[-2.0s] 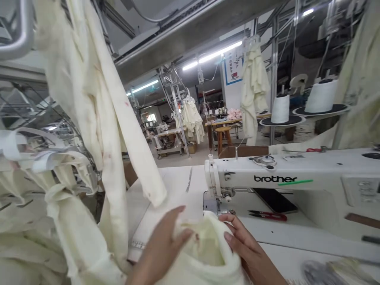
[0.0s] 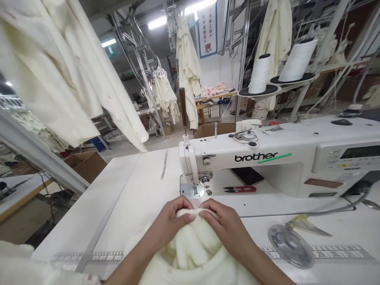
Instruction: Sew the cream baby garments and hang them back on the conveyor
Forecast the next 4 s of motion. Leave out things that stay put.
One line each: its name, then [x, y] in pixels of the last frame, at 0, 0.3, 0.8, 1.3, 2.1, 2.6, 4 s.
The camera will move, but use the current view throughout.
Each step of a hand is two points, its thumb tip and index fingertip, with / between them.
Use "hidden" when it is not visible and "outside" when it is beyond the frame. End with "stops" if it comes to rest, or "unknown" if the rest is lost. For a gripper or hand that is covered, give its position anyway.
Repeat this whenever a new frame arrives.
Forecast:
cream baby garment with pink print: [193, 253] [195, 242] [197, 240] stops
left hand: [195, 215]/[192, 214] [194, 197]/[193, 198] [192, 192]/[194, 193] [191, 190]/[193, 192] [190, 188]/[193, 187] stops
right hand: [204, 211]/[203, 217] [204, 196]/[205, 200] [208, 193]/[206, 194] [207, 192]/[206, 194] [207, 189]/[206, 191] [206, 187]/[206, 190] [208, 182]/[207, 184]

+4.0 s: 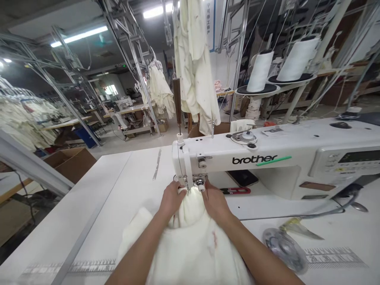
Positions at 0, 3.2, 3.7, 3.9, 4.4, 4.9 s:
cream baby garment with pink print: [190, 241] [109, 96] stops

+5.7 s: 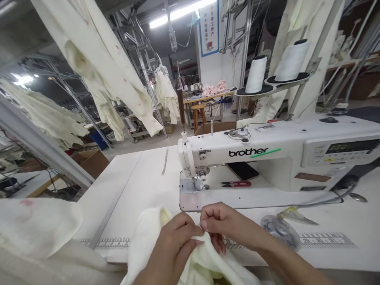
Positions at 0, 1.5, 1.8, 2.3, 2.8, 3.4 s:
cream baby garment with pink print: [199, 261] [190, 227] [193, 229] [194, 230] [194, 227] [193, 226]
left hand: [196, 236]/[204, 238] [191, 186]/[191, 188] [191, 185]/[192, 187] [189, 185]/[191, 186] [189, 184]/[190, 185] [189, 182]/[191, 180]
right hand: [201, 227]/[206, 234] [199, 186]/[200, 190] [202, 186]/[202, 189] [205, 188]/[202, 188] [205, 187]/[204, 188] [204, 183]/[202, 186]

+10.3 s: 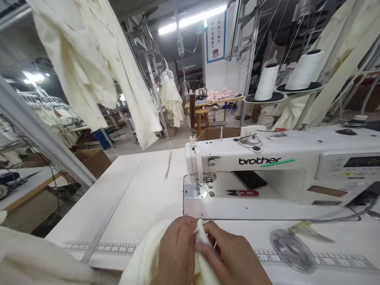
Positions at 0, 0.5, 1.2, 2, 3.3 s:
cream baby garment with pink print: [201, 263] [195, 247] [200, 241] [202, 238] [202, 235]
left hand: [187, 233]/[194, 228] [198, 211]/[195, 211] [195, 192]/[196, 193] [194, 191]/[195, 192] [193, 188]/[194, 187]
right hand: [201, 242]/[208, 244] [205, 209]/[206, 215] [209, 194]/[209, 197] [209, 193]/[207, 195] [211, 187]/[210, 189]

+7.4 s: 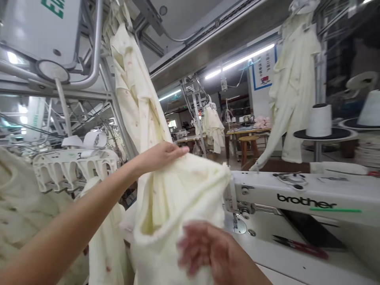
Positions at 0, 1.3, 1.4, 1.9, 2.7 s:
cream baby garment with pink print: [175, 218] [242, 284] outside outside outside
left hand: [186, 155]/[179, 160] [231, 253]/[233, 257] [230, 260]/[232, 264] [239, 269]/[246, 274] [226, 251]/[227, 248]
right hand: [201, 251]/[194, 239] [264, 274]/outside [261, 275]/outside [250, 267]/[251, 271] [239, 258]/[241, 272]

